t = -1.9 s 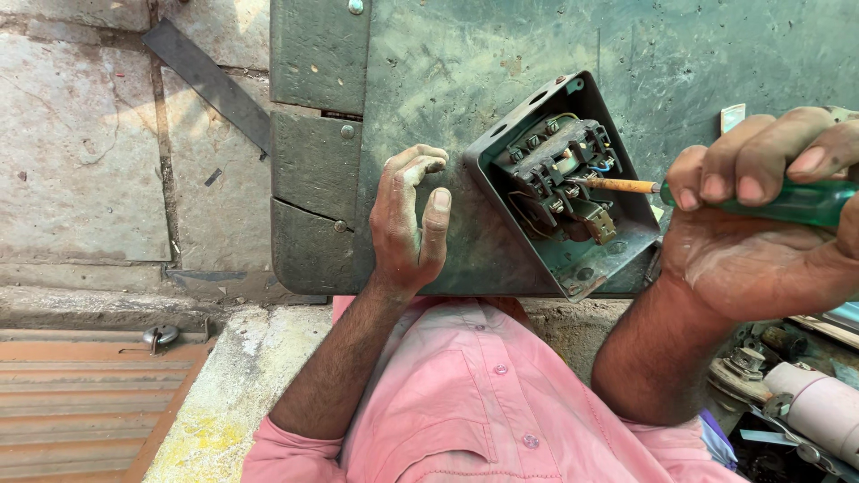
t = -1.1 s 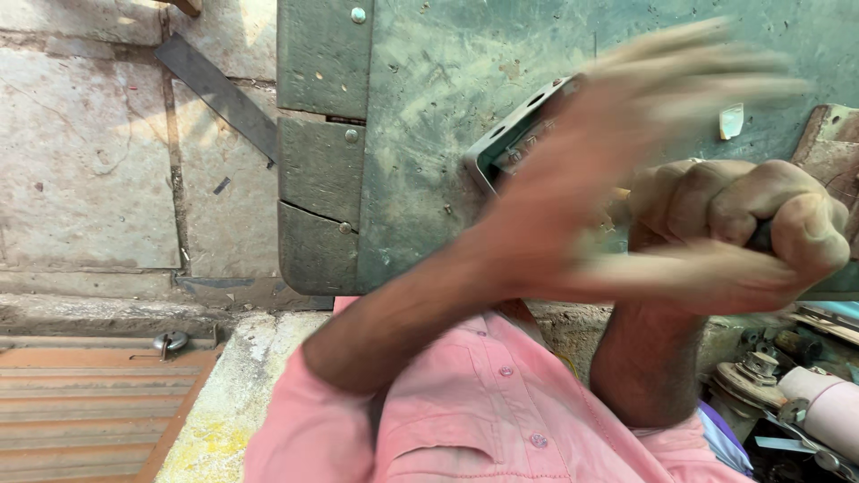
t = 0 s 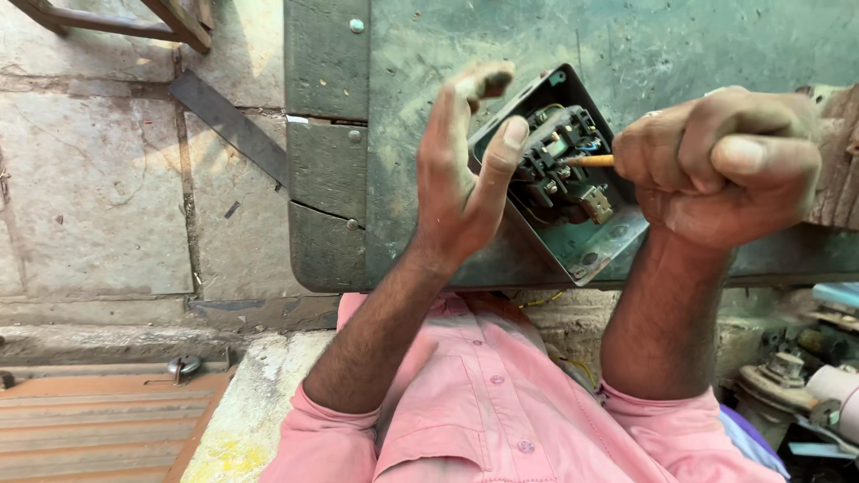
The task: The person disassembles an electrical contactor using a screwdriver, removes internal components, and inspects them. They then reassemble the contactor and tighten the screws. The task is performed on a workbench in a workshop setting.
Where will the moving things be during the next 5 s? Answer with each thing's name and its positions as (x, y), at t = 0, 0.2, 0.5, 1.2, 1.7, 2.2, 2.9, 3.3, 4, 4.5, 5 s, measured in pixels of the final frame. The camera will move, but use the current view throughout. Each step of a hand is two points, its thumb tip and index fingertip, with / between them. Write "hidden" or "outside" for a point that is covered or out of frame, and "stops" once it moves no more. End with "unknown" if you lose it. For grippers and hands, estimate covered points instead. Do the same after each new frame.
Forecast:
green-handled screwdriver: (613, 161) (628, 157) (626, 165) (637, 164) (676, 163) (659, 152) hidden hidden (648, 139) (649, 139) (739, 142)
left hand: (518, 121)/(502, 82) (492, 126)/(486, 95) (492, 125)/(488, 97) (473, 116)/(477, 98) (473, 115)/(479, 90) (461, 111)/(469, 88) (843, 233)/(845, 184) (832, 198)/(821, 75) (549, 99)/(541, 70) (559, 83)/(540, 64) (560, 86)/(541, 76)
right hand: (746, 142)/(720, 169) (766, 161)/(724, 189) (802, 146)/(745, 166) (821, 155)/(756, 153) outside/(802, 166) (843, 119)/(780, 164) (777, 197)/(726, 211) (795, 163)/(741, 177) (821, 128)/(759, 134) (832, 116)/(773, 119) outside

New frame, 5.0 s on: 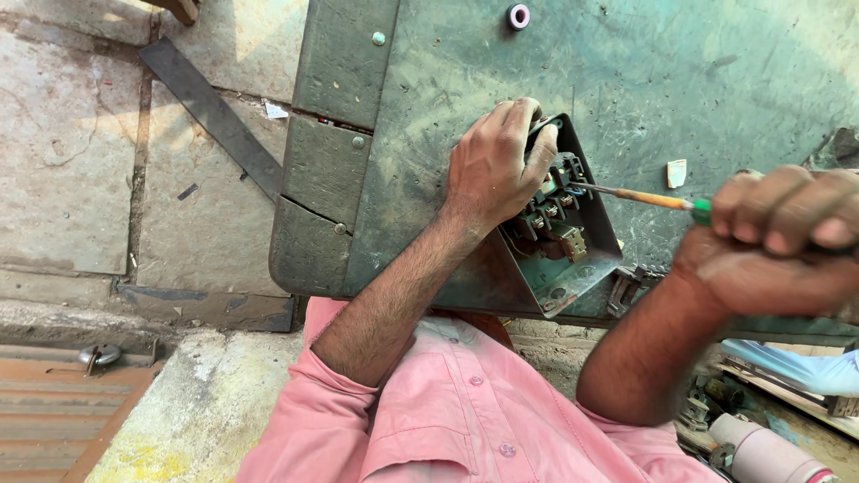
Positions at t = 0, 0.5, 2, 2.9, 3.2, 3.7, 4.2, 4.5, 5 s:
green-handled screwdriver: (693, 207) (657, 181) (676, 199) (650, 174) (729, 203) (614, 198) (594, 193) (575, 183) (589, 172)
left hand: (550, 130)/(533, 117) (549, 132)/(532, 119) (751, 224)/(742, 145) (461, 181)/(459, 166) (521, 220)/(495, 164) (536, 215)/(494, 180) (534, 213)/(494, 182) (532, 211)/(493, 177) (532, 208)/(491, 169)
right hand: outside/(812, 236) (833, 187)/(761, 200) (736, 198)/(690, 200) (767, 191)/(784, 144) (755, 215)/(849, 185) (653, 212)/(759, 192) (708, 230)/(693, 193) (693, 185)/(667, 213) (707, 188)/(707, 139)

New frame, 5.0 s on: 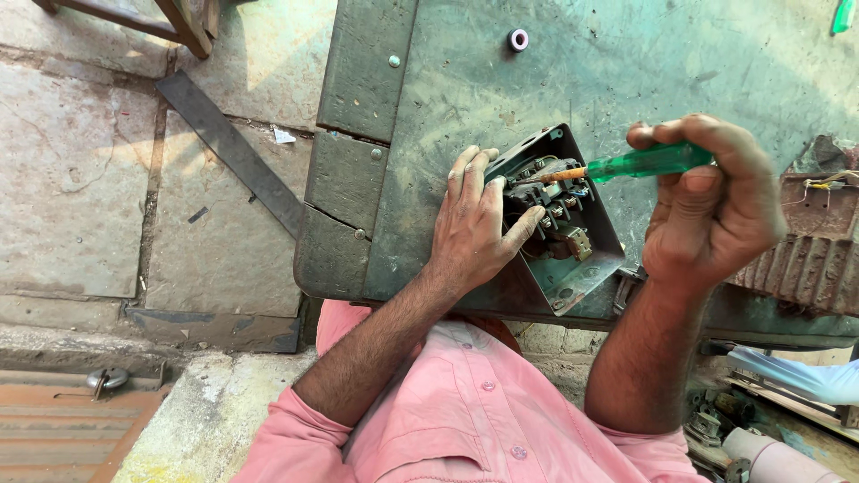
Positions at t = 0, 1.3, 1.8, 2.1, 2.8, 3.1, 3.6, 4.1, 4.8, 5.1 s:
green-handled screwdriver: (593, 170) (605, 167) (645, 171) (697, 152) (617, 220) (623, 240) (624, 225) (622, 203) (593, 209) (608, 202)
left hand: (538, 214)/(496, 180) (536, 210)/(491, 170) (534, 210)/(490, 168) (528, 209)/(486, 165) (513, 175)/(498, 154) (504, 195)/(499, 166) (505, 208)/(532, 188) (506, 202)/(529, 184) stops
right hand: (702, 179)/(698, 136) (630, 165)/(704, 132) (688, 176)/(760, 182) (728, 163)/(791, 183) (632, 236)/(682, 232) (636, 265)/(704, 268) (646, 237)/(735, 217) (638, 206)/(727, 173) (712, 191)/(675, 223) (739, 168)/(689, 187)

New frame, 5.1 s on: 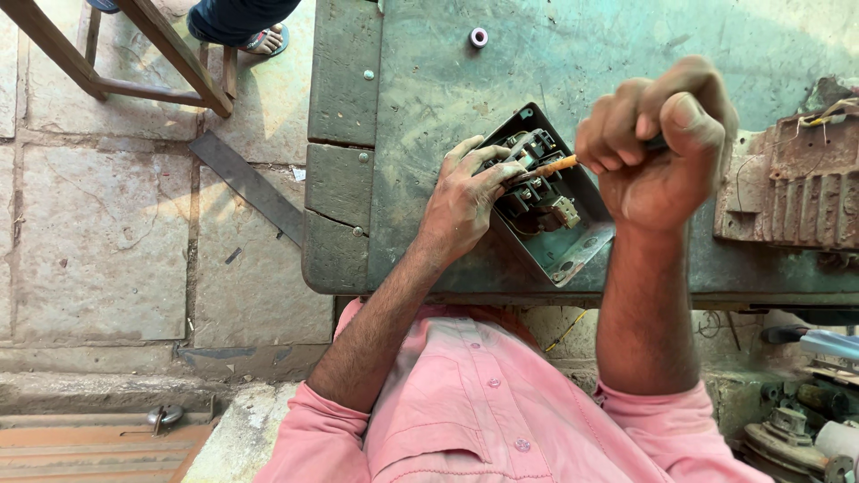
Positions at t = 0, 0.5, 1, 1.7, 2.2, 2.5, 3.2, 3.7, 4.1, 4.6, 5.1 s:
green-handled screwdriver: (576, 160) (577, 166) (575, 167) (579, 160) (584, 161) (571, 165) (588, 126) (582, 128) (584, 135) stops
open metal enclosure box: (542, 196) (540, 199) (539, 198) (541, 197) (540, 198) (540, 198) (558, 190) stops
left hand: (503, 187)/(520, 166) (502, 189)/(519, 168) (499, 190)/(520, 168) (497, 188)/(518, 166) (498, 192)/(519, 167) (497, 194)/(521, 169) (534, 166)/(550, 142) (531, 164)/(549, 143) (523, 175)/(547, 145) (529, 172)/(548, 149) (522, 178)/(542, 150)
right hand: (686, 100)/(651, 131) (693, 120)/(644, 157) (683, 138)/(662, 166) (682, 119)/(658, 134) (693, 110)/(656, 143) (665, 133)/(649, 148) (545, 108)/(586, 107) (536, 113)/(571, 106) (524, 122)/(558, 110) (514, 138)/(545, 117) (553, 83)/(563, 105)

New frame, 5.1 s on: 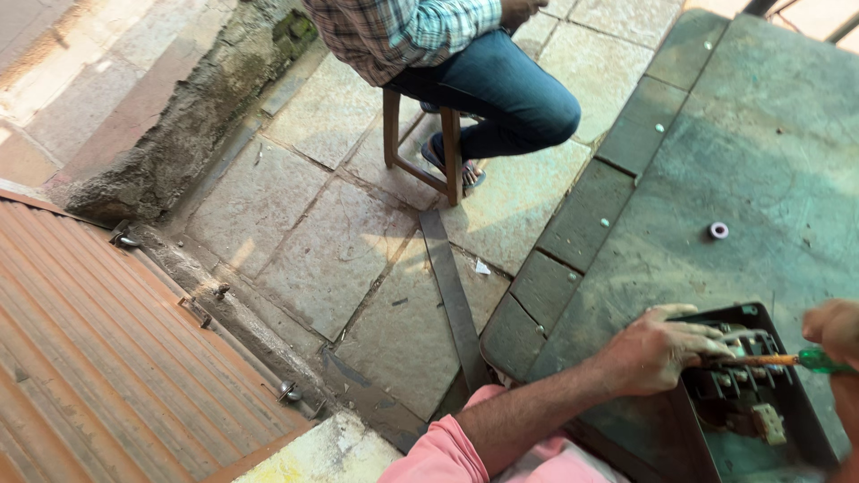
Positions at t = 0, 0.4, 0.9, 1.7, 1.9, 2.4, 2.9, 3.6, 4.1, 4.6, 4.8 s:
green-handled screwdriver: (803, 358) (784, 350) (805, 372) (809, 407) (769, 400) (806, 390) (825, 392) outside outside (813, 413) (809, 412)
open metal enclosure box: (752, 398) (727, 395) (726, 394) (718, 388) (715, 387) (718, 387) (724, 390) (728, 391) (723, 390) stops
black contactor block with yellow wire: (741, 346) (726, 342) (718, 347) (714, 342) (714, 343) (716, 342) (720, 342) (723, 338) (720, 338) (715, 340) (710, 339)
left hand: (708, 365)/(744, 349) (672, 360)/(715, 355) (671, 387)/(666, 358) (670, 385)/(667, 356) (669, 383)/(667, 338) (670, 382)/(669, 335) (659, 356)/(707, 347) (669, 370)/(695, 365) (672, 360)/(689, 358) (655, 337)/(674, 308) (656, 359)/(677, 324)
right hand: (783, 293)/(788, 317) (836, 356)/(841, 318) (820, 377)/outside (808, 419)/outside (751, 408)/(834, 417) (820, 380)/outside (849, 389)/outside outside outside (821, 414)/outside (807, 417)/outside

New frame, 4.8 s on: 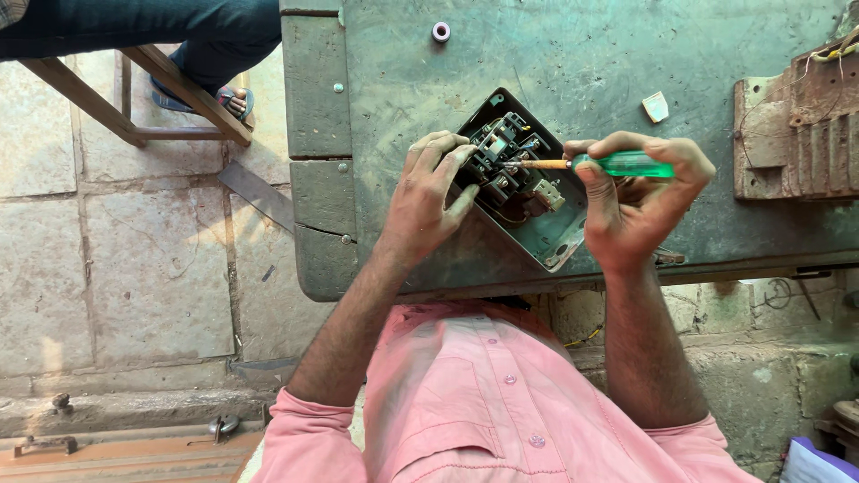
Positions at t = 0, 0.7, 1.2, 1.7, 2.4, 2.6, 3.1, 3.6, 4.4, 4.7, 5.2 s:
green-handled screwdriver: (577, 164) (555, 191) (596, 169) (721, 203) (759, 252) (776, 268) (712, 231) (690, 227) (704, 236) (610, 240) (584, 230)
open metal enclosure box: (521, 182) (521, 184) (523, 184) (527, 186) (527, 186) (527, 186) (519, 181) (491, 174) (477, 167) stops
black contactor block with yellow wire: (493, 148) (487, 145) (490, 135) (495, 98) (632, 79) (623, 97) (622, 111) stops
left hand: (473, 189)/(470, 149) (474, 186)/(463, 156) (485, 166)/(467, 152) (435, 93)/(441, 88) (585, 96)/(564, 88) (584, 116)/(559, 95) (541, 169)/(523, 152) (525, 239)/(519, 233) (492, 226)/(453, 191) (509, 207)/(469, 171) (510, 206)/(472, 172)
right hand: (579, 168)/(651, 152) (552, 206)/(608, 212) (612, 171)/(683, 170) (755, 215)/(841, 226) (766, 262)/(842, 281) (783, 279)/(856, 297) (718, 248)/(759, 254) (694, 241)/(708, 227) (717, 256)/(729, 242) (621, 259)/(629, 234) (593, 246)/(598, 223)

